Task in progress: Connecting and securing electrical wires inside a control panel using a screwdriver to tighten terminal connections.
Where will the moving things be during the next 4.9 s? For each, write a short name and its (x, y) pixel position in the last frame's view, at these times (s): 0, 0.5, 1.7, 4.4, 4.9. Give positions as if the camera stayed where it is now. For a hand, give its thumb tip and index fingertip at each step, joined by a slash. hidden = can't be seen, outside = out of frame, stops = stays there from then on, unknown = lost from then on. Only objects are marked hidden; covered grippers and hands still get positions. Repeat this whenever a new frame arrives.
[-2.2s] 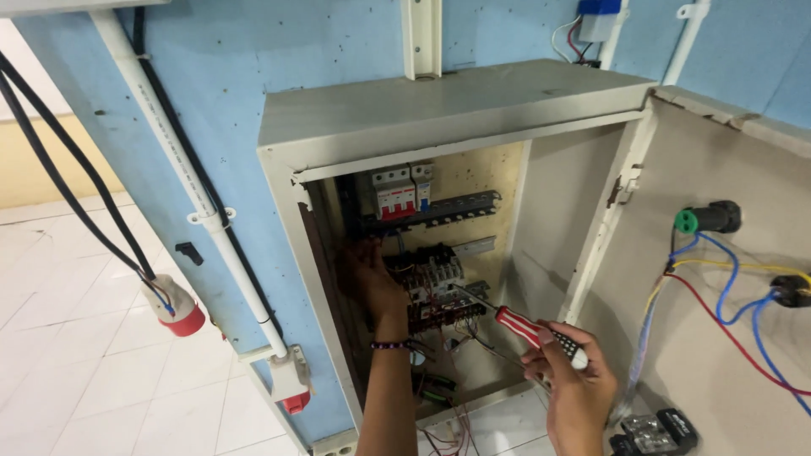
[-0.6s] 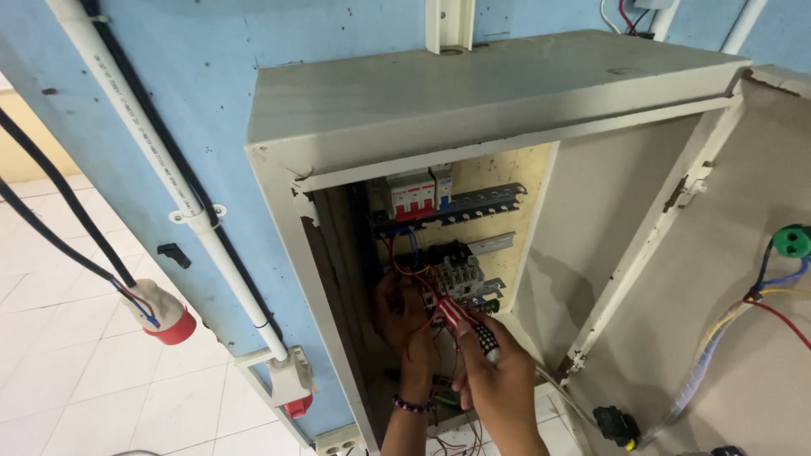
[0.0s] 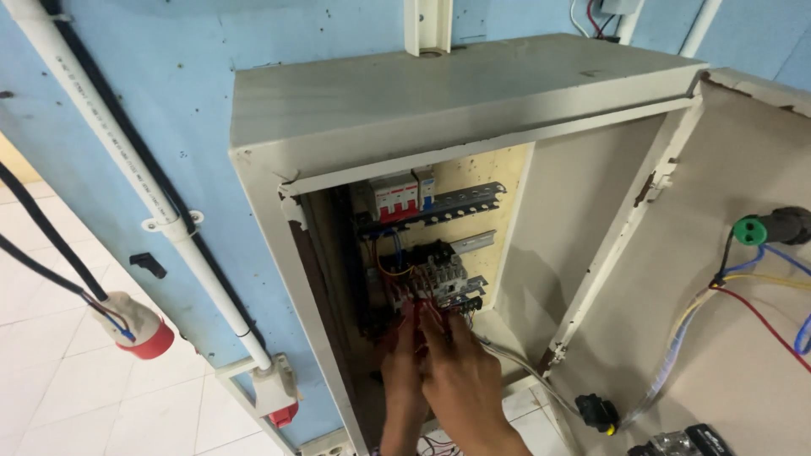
stars-and-stripes screwdriver: (423, 317) (425, 316) (455, 417) outside outside
bunch of red and blue wires: (393, 263) (392, 269) (441, 385) (401, 410) (426, 435)
left hand: (415, 311)/(428, 307) (413, 302)/(440, 302) (463, 416)/(473, 422) (411, 445)/outside outside
right hand: (429, 349)/(426, 306) (427, 347)/(419, 311) (398, 257)/(380, 249) unknown

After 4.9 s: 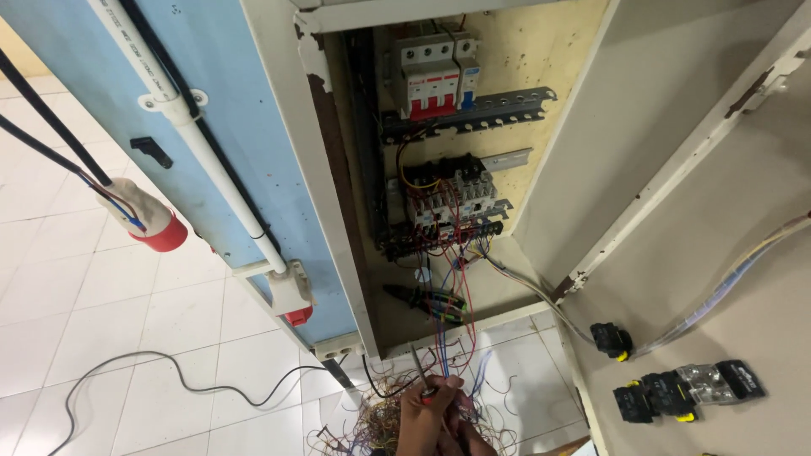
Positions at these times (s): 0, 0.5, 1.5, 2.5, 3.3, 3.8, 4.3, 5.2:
stars-and-stripes screwdriver: (430, 394) (439, 352) (457, 276) (462, 295) (479, 287) (473, 288) (482, 278) (476, 282)
bunch of red and blue wires: (442, 348) (409, 340) (420, 346) (426, 339) (425, 339) (425, 341) (427, 344) (458, 292)
left hand: (456, 374)/(462, 388) (414, 370)/(430, 378) (425, 381)/(441, 395) (420, 376)/(436, 388) (419, 378)/(435, 387) (422, 380)/(437, 390) (424, 382)/(437, 393) (434, 247)/(451, 243)

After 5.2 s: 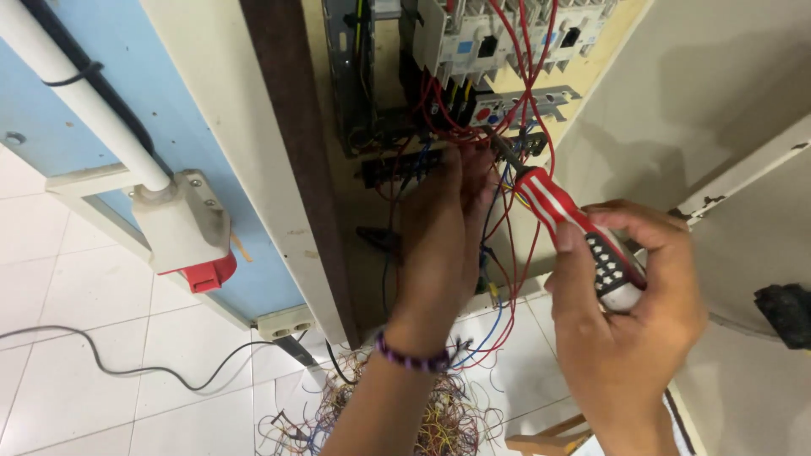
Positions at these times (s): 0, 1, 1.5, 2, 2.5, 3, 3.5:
stars-and-stripes screwdriver: (555, 210) (560, 210) (556, 210) (666, 335) (600, 221) (586, 199) (585, 203)
bunch of red and blue wires: (488, 241) (489, 240) (489, 247) (495, 246) (491, 237) (427, 237) (427, 237)
left hand: (449, 156)/(477, 153) (472, 142)/(469, 149) (469, 153)/(471, 147) (470, 147)/(468, 155) (468, 147)/(470, 160) (541, 190)/(532, 185) (503, 210)/(503, 200)
right hand: (571, 227)/(601, 219) (543, 236)/(606, 207) (564, 239)/(560, 245) (657, 445)/(671, 379) (598, 245)/(621, 237) (592, 220)/(604, 210) (594, 220)/(603, 216)

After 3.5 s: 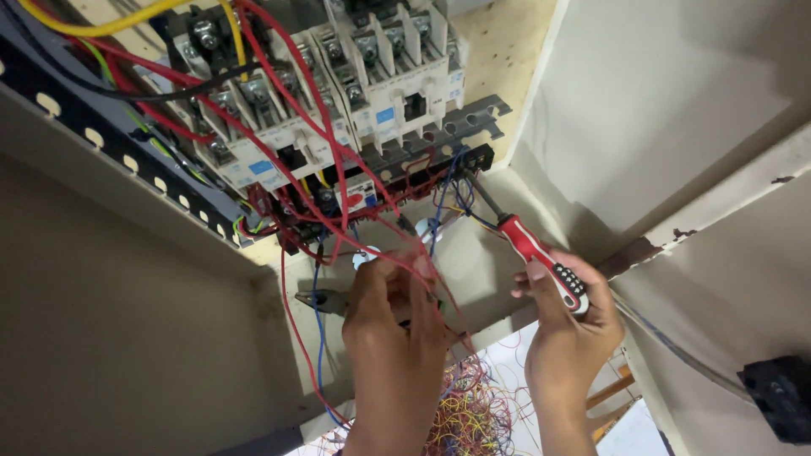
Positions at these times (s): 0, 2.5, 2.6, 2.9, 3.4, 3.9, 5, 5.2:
stars-and-stripes screwdriver: (525, 243) (493, 249) (492, 254) (486, 256) (488, 259) (501, 254) (498, 258) (502, 262)
right hand: (535, 266)/(548, 256) (500, 271)/(499, 241) (502, 275)/(501, 248) (500, 284)/(500, 247) (491, 280)/(492, 247) (520, 250)/(496, 249) (498, 287)/(490, 264) (498, 288)/(499, 252)

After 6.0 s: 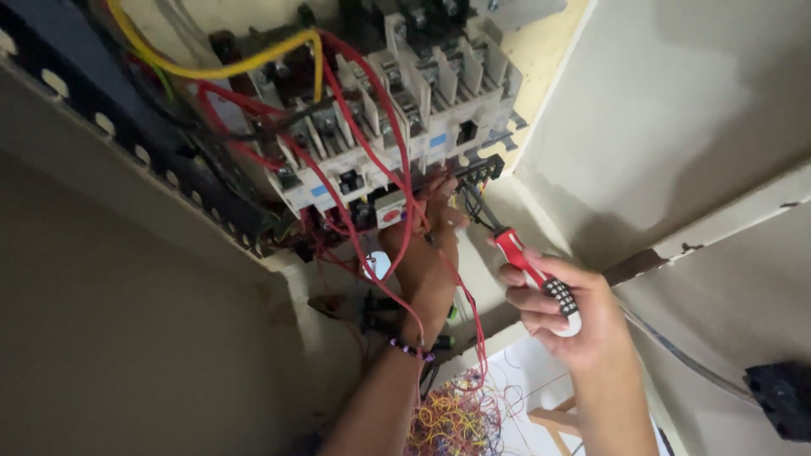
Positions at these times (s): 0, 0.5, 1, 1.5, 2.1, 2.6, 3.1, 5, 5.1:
stars-and-stripes screwdriver: (517, 255) (511, 259) (496, 271) (491, 269) (499, 263) (488, 265) (542, 337) outside (396, 442)
left hand: (437, 197)/(438, 180) (437, 220)/(459, 194) (456, 213)/(461, 223) (430, 204)/(455, 221) (442, 206)/(464, 217) (451, 205)/(465, 236) (455, 228)/(484, 232) (362, 334)/(349, 292) (367, 320)/(355, 283)
right hand: (532, 250)/(513, 261) (523, 279)/(499, 259) (501, 292)/(497, 255) (499, 294)/(492, 256) (504, 271)/(490, 269) (486, 293)/(485, 249) (533, 358)/(546, 319) outside outside/(409, 410)

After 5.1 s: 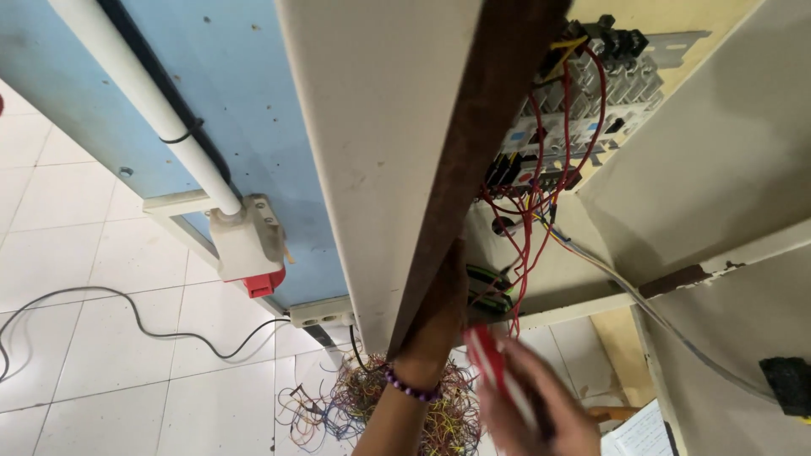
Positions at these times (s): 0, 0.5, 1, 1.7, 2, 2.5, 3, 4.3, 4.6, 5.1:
stars-and-stripes screwdriver: (485, 355) (490, 277) (483, 282) (489, 281) (491, 281) (482, 282) (481, 282) (487, 277) (488, 280) (481, 305)
bunch of red and blue wires: hidden hidden (442, 233) (446, 232) (446, 232) (450, 232) (456, 230) (462, 230) (464, 232) (451, 245)
left hand: (442, 280)/(443, 245) (443, 284)/(443, 250) (437, 242)/(429, 227) (440, 245)/(426, 223) (440, 245)/(422, 223) (440, 242)/(424, 223) (472, 242)/(474, 242) (478, 242)/(476, 257) (476, 243)/(481, 250) (461, 262)/(466, 271)
right hand: (478, 389)/(498, 335) (485, 296)/(496, 263) (482, 303)/(481, 279) (486, 299)/(492, 276) (487, 296)/(490, 278) (476, 301)/(478, 275) (477, 300)/(477, 275) (484, 303)/(490, 251) (489, 308)/(485, 297) (472, 332)/(482, 294)

